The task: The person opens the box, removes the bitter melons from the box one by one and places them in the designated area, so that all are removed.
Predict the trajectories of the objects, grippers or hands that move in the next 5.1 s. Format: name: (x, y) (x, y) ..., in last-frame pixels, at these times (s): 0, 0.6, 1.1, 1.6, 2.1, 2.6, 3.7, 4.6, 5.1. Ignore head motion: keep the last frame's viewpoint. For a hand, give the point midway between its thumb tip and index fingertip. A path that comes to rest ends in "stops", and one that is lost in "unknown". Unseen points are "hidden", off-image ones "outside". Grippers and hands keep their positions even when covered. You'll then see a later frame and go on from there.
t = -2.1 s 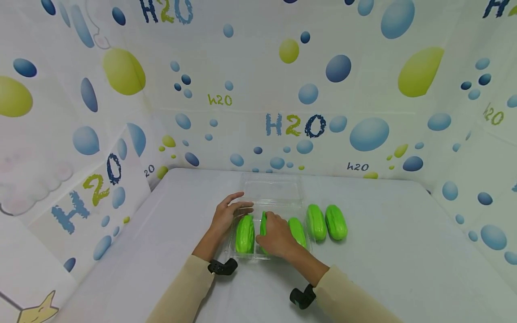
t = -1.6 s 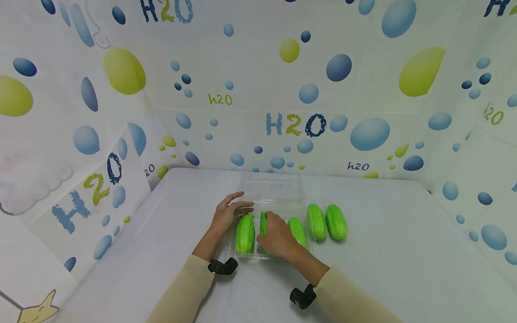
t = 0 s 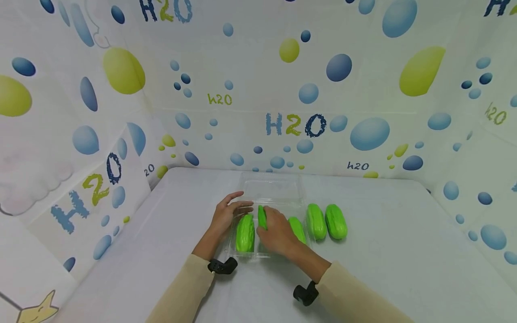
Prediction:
green bitter melon: (264, 223) (269, 218) (276, 211) (284, 209) (291, 205) (302, 200) (327, 202) (342, 205) (349, 205)
right hand: (255, 215) (260, 209) (267, 203) (275, 203) (281, 199) (293, 193) (319, 196) (336, 199) (342, 199)

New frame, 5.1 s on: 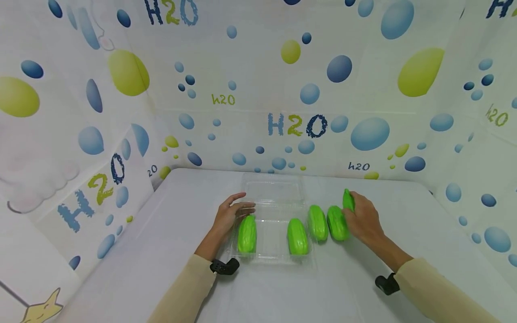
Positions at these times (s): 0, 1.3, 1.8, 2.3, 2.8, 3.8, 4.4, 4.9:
green bitter melon: (350, 205) (352, 219) stops
right hand: (343, 199) (346, 208) (345, 207) (345, 204) (340, 201) (314, 200) (301, 202) (292, 204)

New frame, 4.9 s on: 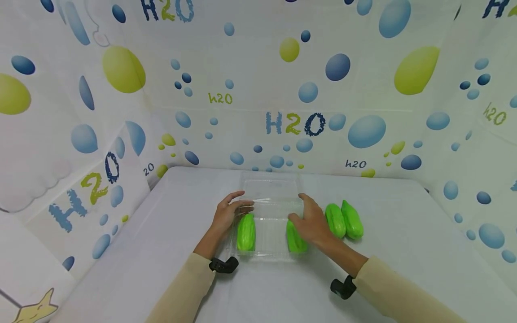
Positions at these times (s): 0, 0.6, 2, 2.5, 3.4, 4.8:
green bitter melon: (296, 235) (296, 235) (294, 234) (292, 234) (287, 232) (285, 227)
right hand: (290, 202) (283, 201) (279, 224) (279, 230) (277, 228) (274, 217)

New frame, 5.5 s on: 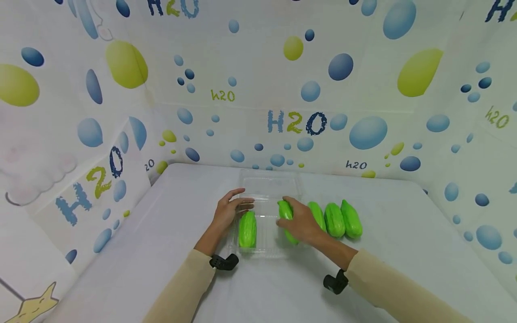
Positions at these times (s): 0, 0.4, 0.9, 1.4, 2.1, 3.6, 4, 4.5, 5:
green bitter melon: (288, 222) (295, 218) (309, 210) (323, 207) (341, 206) (365, 209) (368, 212) (367, 218) (367, 221)
right hand: (274, 208) (281, 203) (295, 197) (308, 196) (326, 193) (350, 195) (353, 196) (352, 201) (353, 203)

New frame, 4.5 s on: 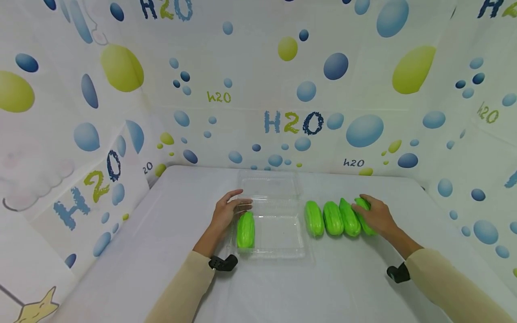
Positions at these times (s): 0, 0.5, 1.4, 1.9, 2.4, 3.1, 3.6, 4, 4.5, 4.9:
right hand: (350, 199) (351, 201) (351, 199) (350, 193) (338, 186) (317, 190) (298, 191) (287, 201) (272, 205) (257, 209)

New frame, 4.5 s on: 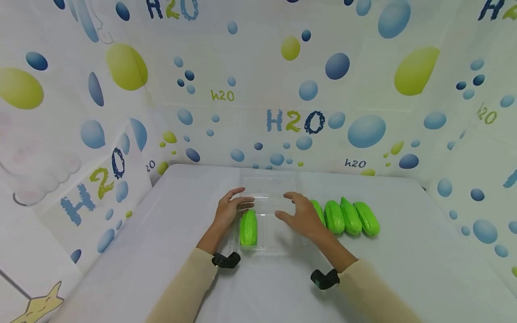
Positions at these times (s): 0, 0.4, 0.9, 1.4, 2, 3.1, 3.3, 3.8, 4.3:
green bitter melon: (249, 228) (249, 228) (249, 228) (249, 228) (248, 228) (254, 226) (258, 224) (265, 222) (278, 217)
right hand: (274, 203) (260, 207) (249, 211) (242, 213) (240, 215) (242, 213) (244, 211) (253, 207) (267, 201)

